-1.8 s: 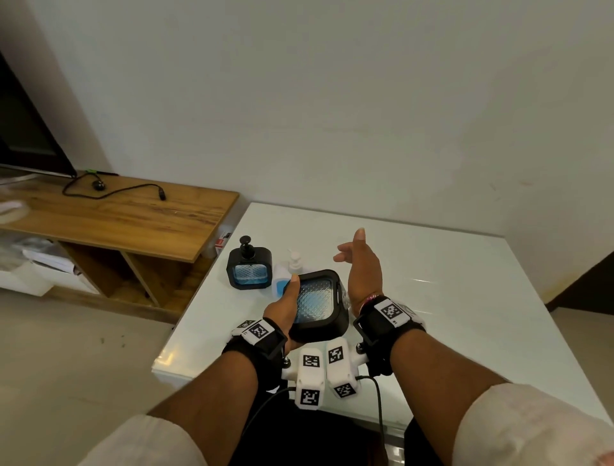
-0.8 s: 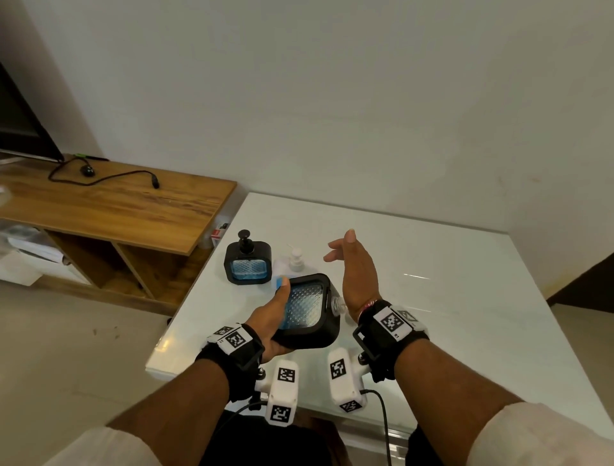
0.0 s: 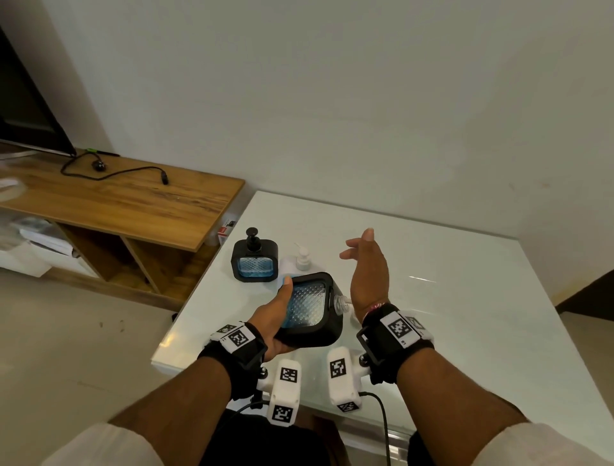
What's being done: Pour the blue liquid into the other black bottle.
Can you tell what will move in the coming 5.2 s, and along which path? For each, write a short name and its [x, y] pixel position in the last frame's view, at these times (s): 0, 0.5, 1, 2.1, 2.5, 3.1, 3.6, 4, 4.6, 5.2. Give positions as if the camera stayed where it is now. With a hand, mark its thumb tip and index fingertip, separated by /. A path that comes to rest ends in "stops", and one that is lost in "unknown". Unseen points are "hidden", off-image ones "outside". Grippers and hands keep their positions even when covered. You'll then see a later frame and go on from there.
right hand: [369, 231]/[343, 244] [366, 234]/[340, 247] [371, 235]/[345, 247] [374, 233]/[349, 245] [378, 233]/[349, 245] [368, 228]/[345, 238] [371, 231]/[343, 242] [370, 229]/[340, 242] [373, 231]/[343, 244] [357, 235]/[333, 249]

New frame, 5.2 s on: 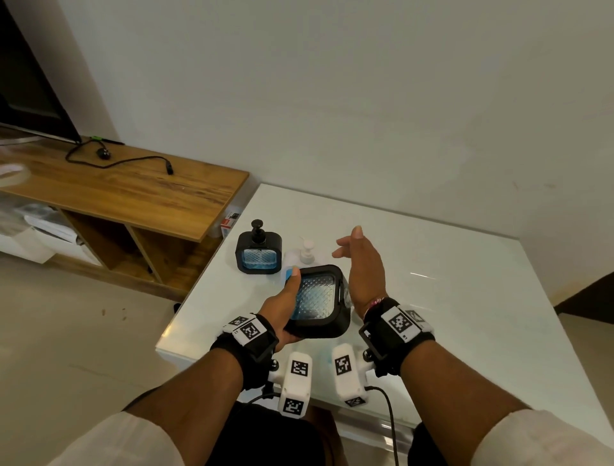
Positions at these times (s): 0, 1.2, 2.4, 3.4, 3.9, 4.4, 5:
right hand: [363, 228]/[338, 242] [371, 224]/[343, 237] [370, 225]/[345, 236] [366, 227]/[343, 240] [362, 227]/[341, 241] [368, 227]/[343, 240] [379, 221]/[351, 233]

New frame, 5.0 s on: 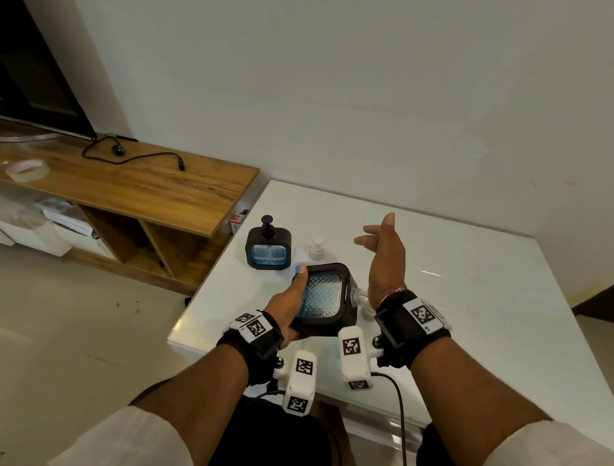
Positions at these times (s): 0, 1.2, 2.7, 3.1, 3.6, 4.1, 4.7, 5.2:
left hand: [309, 263]/[318, 290] [307, 263]/[315, 291] [309, 266]/[317, 292] [311, 265]/[319, 293] [303, 261]/[314, 288] [296, 262]/[319, 284] [296, 265]/[324, 285] [298, 268]/[323, 288]
right hand: [391, 218]/[362, 229] [391, 219]/[361, 229] [378, 227]/[352, 241] [389, 222]/[359, 235] [379, 224]/[352, 239] [391, 223]/[359, 237] stops

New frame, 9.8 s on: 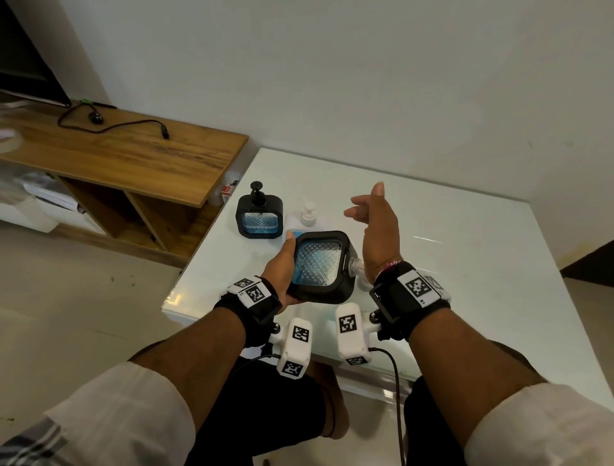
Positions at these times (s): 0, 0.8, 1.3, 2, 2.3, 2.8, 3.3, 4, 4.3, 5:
right hand: [381, 188]/[350, 202] [380, 189]/[354, 214] [381, 187]/[351, 204] [379, 188]/[349, 204] [370, 190]/[346, 210] [374, 189]/[347, 212] [375, 192]/[348, 213] [366, 192]/[338, 209] [361, 195]/[336, 214] [367, 191]/[340, 207]

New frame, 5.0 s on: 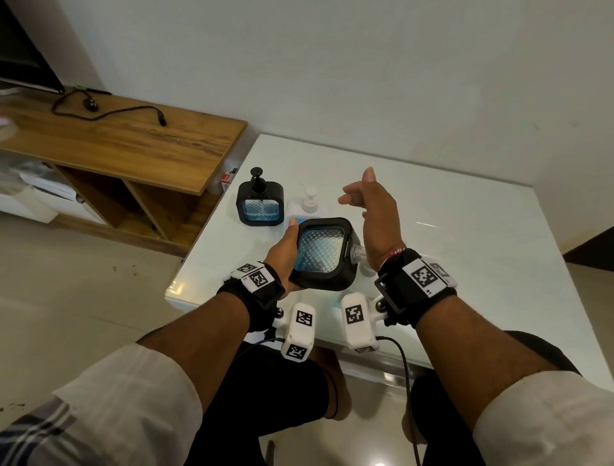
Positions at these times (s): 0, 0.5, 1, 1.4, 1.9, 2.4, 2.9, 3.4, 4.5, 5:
right hand: [371, 174]/[343, 191] [368, 175]/[342, 195] [365, 175]/[343, 195] [373, 174]/[345, 194] [368, 175]/[342, 194] [367, 176]/[341, 196] [365, 178]/[339, 200] [360, 178]/[334, 199] [370, 176]/[341, 194] [372, 179]/[344, 192]

